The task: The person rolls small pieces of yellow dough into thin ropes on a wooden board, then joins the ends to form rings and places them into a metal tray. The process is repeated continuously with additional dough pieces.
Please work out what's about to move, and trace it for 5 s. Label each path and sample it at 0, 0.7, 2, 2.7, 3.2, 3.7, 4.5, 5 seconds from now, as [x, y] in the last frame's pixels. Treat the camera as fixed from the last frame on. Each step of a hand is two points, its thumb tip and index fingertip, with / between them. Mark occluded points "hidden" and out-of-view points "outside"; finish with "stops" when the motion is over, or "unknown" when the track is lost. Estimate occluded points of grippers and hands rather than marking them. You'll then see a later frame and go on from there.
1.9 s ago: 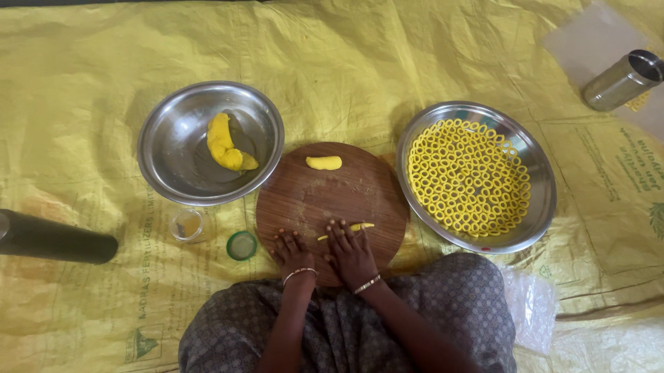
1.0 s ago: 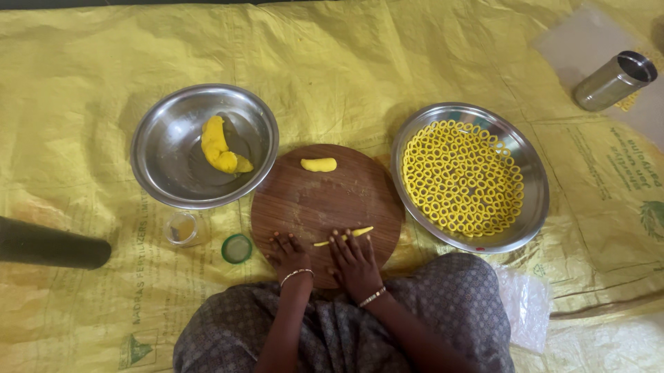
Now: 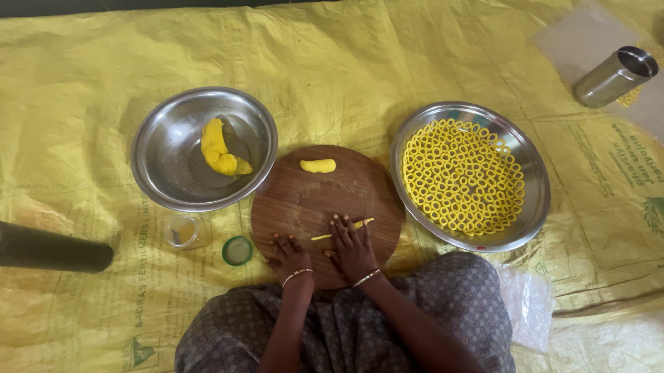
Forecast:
right hand: [325, 254]/[332, 222] [338, 251]/[339, 224] [333, 255]/[343, 223] [332, 245]/[345, 214] [339, 250]/[349, 220] [343, 263]/[353, 230] [344, 263]/[354, 229] [344, 250]/[355, 218]

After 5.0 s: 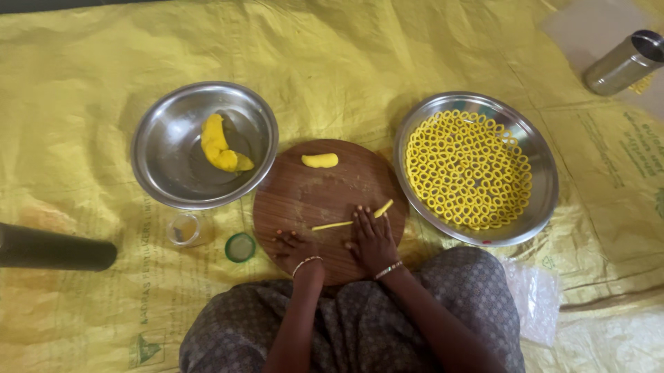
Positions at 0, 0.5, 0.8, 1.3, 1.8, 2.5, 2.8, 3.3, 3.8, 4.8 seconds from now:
thin yellow dough rope: [355, 221] [355, 219] [361, 224] [360, 227] [360, 224] [359, 215] [359, 215] [364, 215] [364, 214] [371, 214]
left hand: [310, 260]/[289, 230] [308, 257]/[289, 231] [310, 259]/[289, 230] [314, 264]/[290, 232] [312, 262]/[288, 231] [304, 241]/[298, 232] [325, 230]/[323, 218] [328, 229]/[327, 220] [336, 229]/[334, 230] [340, 225]/[337, 224]
right hand: [345, 244]/[356, 211] [345, 239]/[359, 207] [348, 253]/[364, 218] [350, 258]/[366, 221] [353, 253]/[369, 217] [358, 238]/[354, 227] [354, 245]/[345, 234] [358, 244]/[350, 231] [344, 244]/[347, 237] [354, 229]/[352, 225]

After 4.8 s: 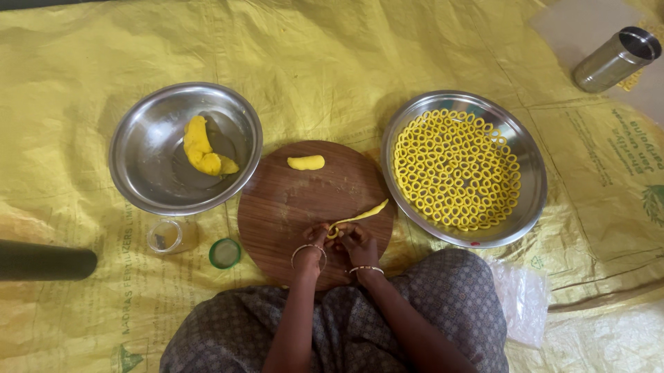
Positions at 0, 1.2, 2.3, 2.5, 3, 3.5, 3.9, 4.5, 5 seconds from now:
small yellow dough ring: [332, 233] [326, 238] [308, 243] [308, 242] [292, 244] [288, 242] stops
left hand: [326, 229]/[324, 228] [322, 244]/[314, 230] [304, 237]/[307, 233] [302, 237]/[306, 235] [289, 242]/[289, 238] [306, 238]/[306, 226] [336, 232]/[338, 223] [346, 221]/[344, 225] [347, 222]/[341, 224]
right hand: [340, 233]/[338, 229] [333, 243]/[328, 228] [312, 241]/[312, 232] [313, 239]/[312, 232] [352, 225]/[349, 218] [377, 222]/[374, 209] [364, 236]/[362, 226] [354, 238]/[354, 231] [359, 229]/[355, 223]

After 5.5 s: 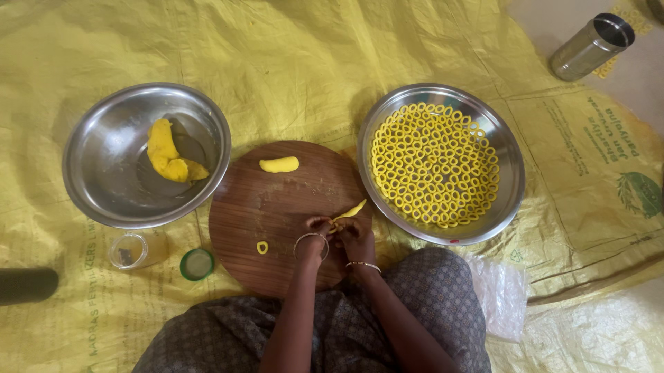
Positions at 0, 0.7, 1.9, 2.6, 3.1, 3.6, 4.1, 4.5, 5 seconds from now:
thin yellow dough rope: [350, 212] [355, 210] [355, 211] [330, 225] [332, 232] stops
small yellow dough ring: [334, 227] [332, 227] [313, 225] [289, 236] [289, 244] [295, 244] [294, 246] [292, 246] [254, 241]
left hand: [329, 221]/[325, 219] [333, 222]/[331, 222] [314, 223]/[311, 218] [287, 233]/[287, 227] [284, 238]/[285, 233] [286, 240]/[290, 239] [289, 242]/[292, 241] [289, 243]/[290, 237] [255, 240]/[254, 235]
right hand: [340, 228]/[338, 222] [343, 227]/[339, 218] [336, 230]/[336, 221] [344, 232]/[334, 220] [300, 243]/[296, 232] [299, 241]/[295, 234] [299, 239]/[294, 231] [301, 239]/[296, 233] [292, 226]/[290, 219]

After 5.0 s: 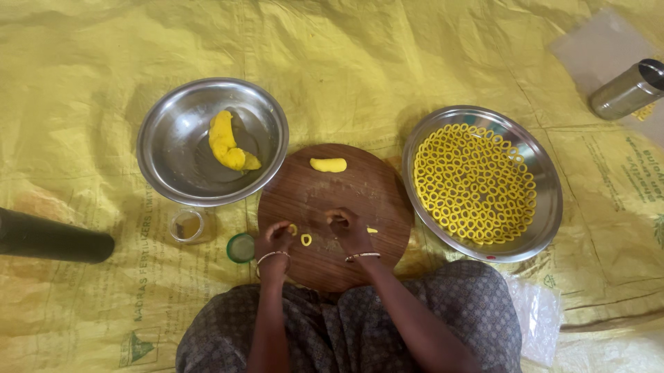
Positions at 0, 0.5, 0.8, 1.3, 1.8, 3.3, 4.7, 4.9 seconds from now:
thin yellow dough rope: [366, 230] [353, 231] [354, 230] [349, 240] [349, 230] [352, 241] [351, 235] [348, 230]
left hand: [292, 230]/[290, 225] [284, 238]/[284, 233] [278, 244]/[279, 229] [295, 234]/[293, 227] [306, 235]/[304, 231] [318, 229]/[320, 224] stops
right hand: [328, 220]/[327, 214] [366, 228]/[360, 218] [363, 236]/[362, 223] [352, 248]/[350, 223] [318, 255]/[325, 220] [327, 276]/[332, 240] [345, 260]/[342, 232] [331, 260]/[333, 229]

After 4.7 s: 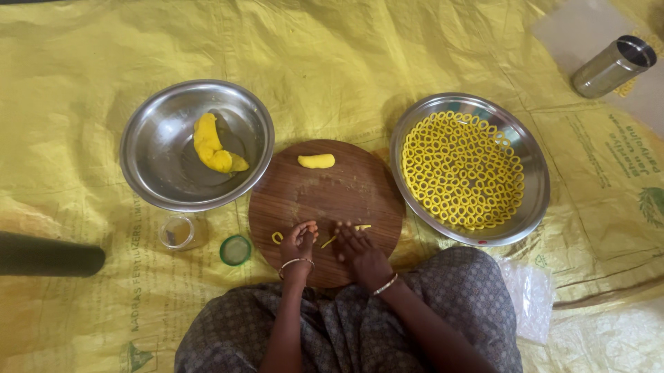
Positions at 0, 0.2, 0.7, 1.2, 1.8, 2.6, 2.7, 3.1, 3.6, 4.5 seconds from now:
right hand: [341, 258]/[336, 230] [327, 259]/[327, 227] [329, 265]/[332, 231] [331, 271]/[334, 234] [333, 269]/[339, 232] [330, 244]/[338, 210] [332, 247]/[339, 212] [336, 249]/[344, 215] [343, 246]/[347, 215] [340, 258]/[352, 220]

